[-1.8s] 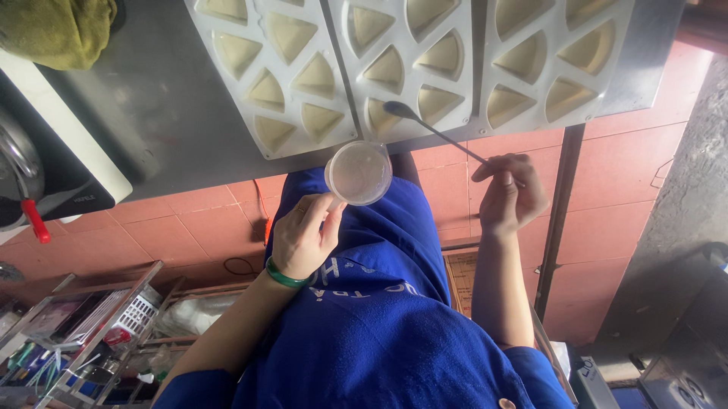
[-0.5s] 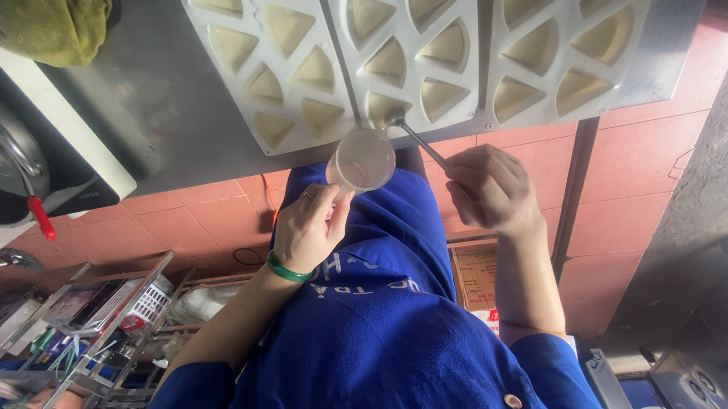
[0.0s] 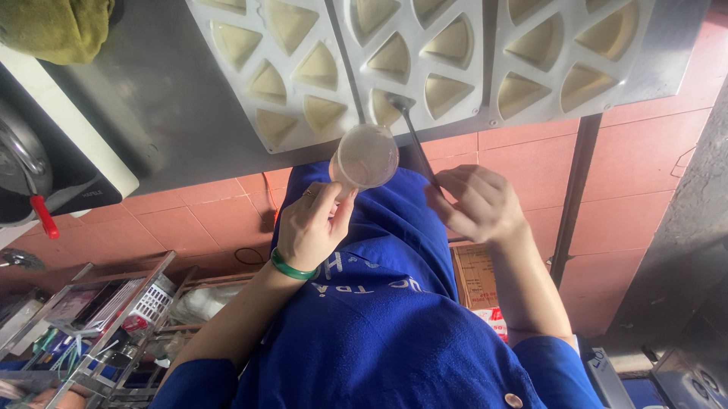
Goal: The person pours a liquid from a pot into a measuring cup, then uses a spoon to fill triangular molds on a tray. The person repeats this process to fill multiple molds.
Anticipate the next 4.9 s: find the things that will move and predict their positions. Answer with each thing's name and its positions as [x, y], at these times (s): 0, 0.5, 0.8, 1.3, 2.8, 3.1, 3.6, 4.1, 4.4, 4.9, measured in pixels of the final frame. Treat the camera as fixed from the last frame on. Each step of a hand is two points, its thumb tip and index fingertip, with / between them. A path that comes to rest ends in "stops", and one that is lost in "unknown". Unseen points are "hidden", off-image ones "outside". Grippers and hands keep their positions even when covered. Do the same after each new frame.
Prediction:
clear plastic measuring cup: [365, 158] [364, 159] [367, 158] [365, 157] [362, 154] [360, 150] [339, 119] [337, 118] [337, 116] [335, 112]
long metal spoon: [419, 148] [444, 131] [437, 143] [440, 141] [465, 127] [465, 111] [435, 107] [408, 124] [416, 118] [406, 107]
left hand: [352, 194]/[341, 191] [353, 194]/[342, 189] [355, 193]/[344, 189] [355, 193]/[343, 189] [350, 191]/[338, 187] [340, 188]/[330, 181] [324, 161]/[310, 156] [323, 158]/[307, 154] stops
right hand: [429, 184]/[435, 189] [491, 153]/[488, 150] [464, 172]/[468, 165] [478, 172]/[481, 170] [528, 166]/[527, 158] [536, 150]/[526, 138] [478, 140]/[473, 137] [417, 159]/[424, 162] [419, 165]/[429, 163] [424, 147]/[421, 146]

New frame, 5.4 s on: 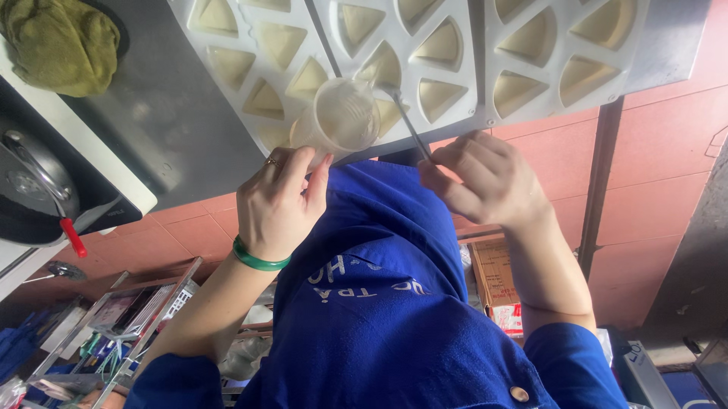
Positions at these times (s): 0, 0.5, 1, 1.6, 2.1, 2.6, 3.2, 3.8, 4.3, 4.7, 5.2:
clear plastic measuring cup: [338, 118] [339, 117] [340, 115] [315, 86] [292, 77] [287, 76] [287, 74] [287, 69] stops
long metal spoon: [412, 130] [432, 122] [454, 116] [460, 58] [399, 53] [382, 68] [377, 63] [387, 60] [401, 55] [368, 69] [404, 47]
left hand: [327, 157]/[311, 157] [328, 156]/[313, 157] [329, 154]/[314, 153] [296, 136]/[280, 129] [279, 121]/[260, 117] [278, 118]/[258, 115] [278, 115]/[256, 113] [278, 113]/[256, 111] [277, 111]/[256, 109] stops
right hand: [427, 170]/[430, 167] [446, 165]/[455, 168] [485, 160]/[486, 160] [509, 112]/[507, 97] [441, 68]/[437, 68] [412, 90]/[410, 94] [402, 95]/[398, 95] [414, 94]/[421, 86] [434, 85]/[434, 81] [388, 111]/[385, 104] [456, 85]/[450, 85]

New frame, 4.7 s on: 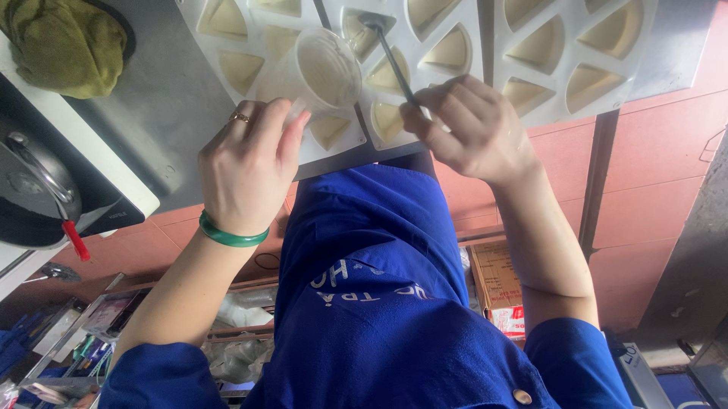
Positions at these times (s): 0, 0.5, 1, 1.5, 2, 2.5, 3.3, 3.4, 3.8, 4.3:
clear plastic measuring cup: [312, 72] [311, 69] [313, 60] [280, 46] [274, 41] [270, 37] stops
long metal spoon: [397, 73] [434, 51] [457, 44] [454, 37] [405, 53] [384, 68] [384, 49] [387, 57] [383, 72] [395, 57]
left hand: [303, 114]/[283, 111] [301, 113]/[283, 109] [297, 109]/[277, 103] [261, 91]/[246, 85] [261, 80]/[246, 79] [260, 75]/[246, 76] [257, 74]/[244, 69] [257, 74]/[244, 67] [260, 75]/[246, 64] [261, 75]/[249, 63]
right hand: [414, 114]/[414, 108] [484, 88]/[481, 89] [525, 88]/[522, 79] [509, 67]/[500, 61] [438, 72]/[433, 75] [413, 92]/[404, 91] [418, 81]/[410, 83] [417, 84]/[411, 89] [406, 104]/[403, 108] [419, 94]/[414, 92]

